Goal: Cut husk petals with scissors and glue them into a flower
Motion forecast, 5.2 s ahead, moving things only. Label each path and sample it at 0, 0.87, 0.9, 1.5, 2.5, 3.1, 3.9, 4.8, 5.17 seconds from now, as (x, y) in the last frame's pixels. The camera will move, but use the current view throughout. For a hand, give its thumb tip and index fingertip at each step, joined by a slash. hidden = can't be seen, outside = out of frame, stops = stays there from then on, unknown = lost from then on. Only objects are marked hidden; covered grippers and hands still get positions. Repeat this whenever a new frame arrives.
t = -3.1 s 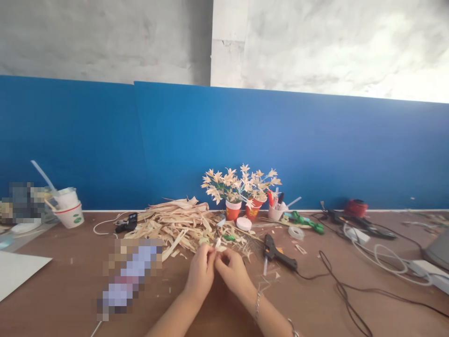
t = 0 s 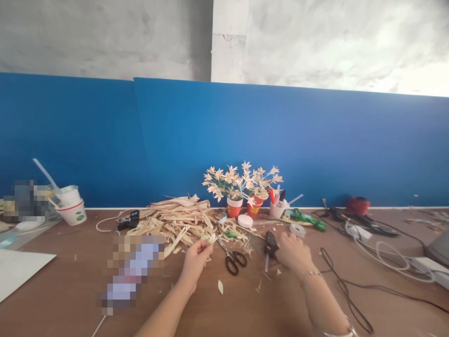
black hot glue gun: (272, 245) (253, 237) (247, 239) (230, 255) (230, 255) (229, 255) (230, 257) (277, 252) (277, 252)
right hand: (279, 248)/(277, 241) (251, 242)/(250, 238) (247, 245)/(246, 242) (235, 259)/(235, 257) (236, 260)/(236, 257) (236, 260)/(236, 257) (237, 262)/(235, 258) (250, 256)/(246, 257) (224, 287)/(214, 289)

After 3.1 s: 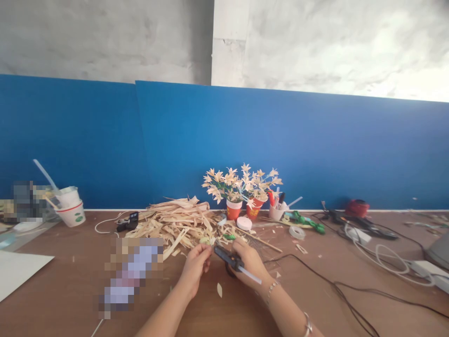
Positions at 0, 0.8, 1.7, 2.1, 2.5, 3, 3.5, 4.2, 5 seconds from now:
small husk flower: (209, 242) (209, 242) (209, 241) (209, 241) (211, 243) (216, 246) (218, 248) (219, 249) (221, 252)
black hot glue gun: (229, 257) (230, 259) (276, 254) stops
pale husk petal: (220, 290) (220, 290) (220, 290) (219, 292) (222, 256) (221, 250) (220, 250) (219, 251) hidden
left hand: (213, 247)/(211, 254) (214, 247)/(211, 252) (213, 246)/(209, 251) (213, 246)/(210, 251) (216, 249)/(212, 253) (218, 252)/(214, 255) (221, 253)/(216, 259) (221, 255)/(217, 260) (223, 261)/(220, 257)
right hand: (235, 262)/(236, 259) (236, 264)/(235, 260) (250, 259)/(245, 259) (223, 290)/(213, 292) (229, 258)/(221, 259) (225, 254)/(223, 256) (226, 251)/(224, 255) (225, 252)/(224, 255) (226, 249)/(230, 258)

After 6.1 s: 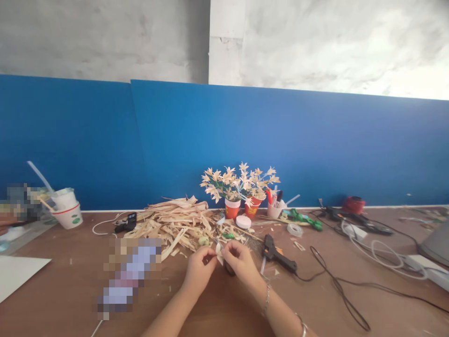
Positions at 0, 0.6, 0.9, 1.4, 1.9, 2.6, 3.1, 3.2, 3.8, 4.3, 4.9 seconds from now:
left hand: (216, 257)/(217, 261) (214, 254)/(219, 253) (214, 254)/(219, 254) (215, 257)/(219, 261) (213, 261)/(218, 267) (214, 255)/(216, 259) stops
right hand: (222, 249)/(227, 257) (219, 252)/(226, 261) (219, 253)/(226, 261) (227, 256)/(219, 250) (226, 260)/(218, 259) (226, 257)/(219, 241) (217, 256)/(224, 265) (217, 255)/(225, 265) (219, 251)/(227, 261) (223, 250)/(227, 257) (233, 242)/(232, 248)

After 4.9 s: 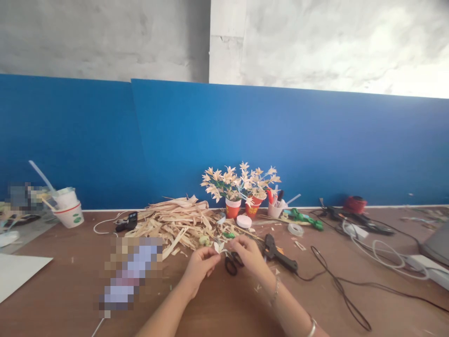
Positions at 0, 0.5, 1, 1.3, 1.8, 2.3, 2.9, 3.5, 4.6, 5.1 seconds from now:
small husk flower: (220, 248) (213, 242) (206, 241) (206, 241) (206, 241) (207, 241) (206, 241) (207, 241) (209, 243) (204, 240)
black hot glue gun: (274, 252) (269, 247) (248, 237) (228, 257) (228, 258) (228, 258) (228, 258) (228, 258) (239, 246) (270, 239)
left hand: (223, 255)/(218, 260) (218, 249)/(214, 254) (212, 245)/(209, 252) (212, 245)/(209, 251) (213, 245)/(210, 252) (214, 245)/(210, 253) (213, 246)/(210, 253) (213, 247)/(210, 253) (215, 250)/(211, 255) unknown
right hand: (233, 241)/(232, 248) (276, 255)/(276, 247) (243, 241)/(242, 244) (232, 266)/(229, 263) (233, 266)/(228, 262) (233, 265)/(229, 263) (233, 267)/(230, 264) (233, 266)/(229, 262) (238, 254)/(239, 252) (276, 250)/(274, 241)

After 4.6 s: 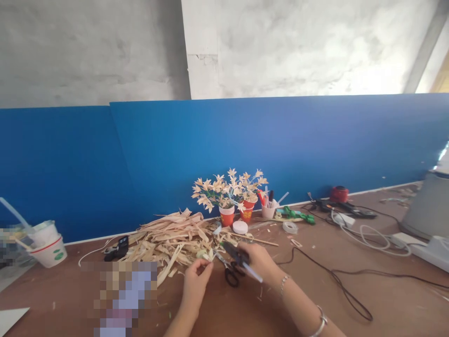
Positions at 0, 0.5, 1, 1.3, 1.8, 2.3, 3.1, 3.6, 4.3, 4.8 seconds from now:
small husk flower: (207, 256) (202, 254) (197, 252) (194, 250) (194, 250) (199, 254) (203, 255) stops
black hot glue gun: (236, 255) (267, 241) (271, 249) stops
pale husk petal: hidden (205, 276) (205, 276) (205, 273) (205, 269) (206, 265) (208, 261) (207, 261) hidden hidden
right hand: (237, 262)/(238, 261) (275, 251)/(272, 242) (225, 268)/(223, 271) (208, 277)/(207, 275) (209, 269)/(208, 271) (206, 269)/(210, 261) (212, 258)/(208, 260) (213, 261)/(209, 263) stops

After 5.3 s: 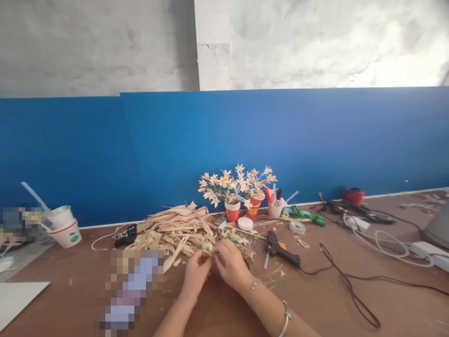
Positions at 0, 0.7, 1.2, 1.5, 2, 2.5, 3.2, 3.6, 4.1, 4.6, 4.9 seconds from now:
left hand: (215, 256)/(210, 262) (215, 253)/(211, 261) (216, 257)/(215, 258) (212, 256)/(213, 257) (210, 256)/(212, 255) (208, 255)/(210, 255) (210, 254)/(211, 255) (207, 256)/(210, 256) (206, 260)/(209, 257) (206, 257)/(210, 256) (207, 256)/(210, 257)
right hand: (220, 256)/(213, 256) (221, 251)/(217, 248) (216, 250)/(221, 257) (213, 251)/(218, 257) (213, 250)/(219, 258) (217, 252)/(219, 253) (217, 251)/(219, 258) (216, 259)/(212, 257) (211, 264)/(209, 261) (214, 262)/(211, 258) (215, 258)/(215, 260)

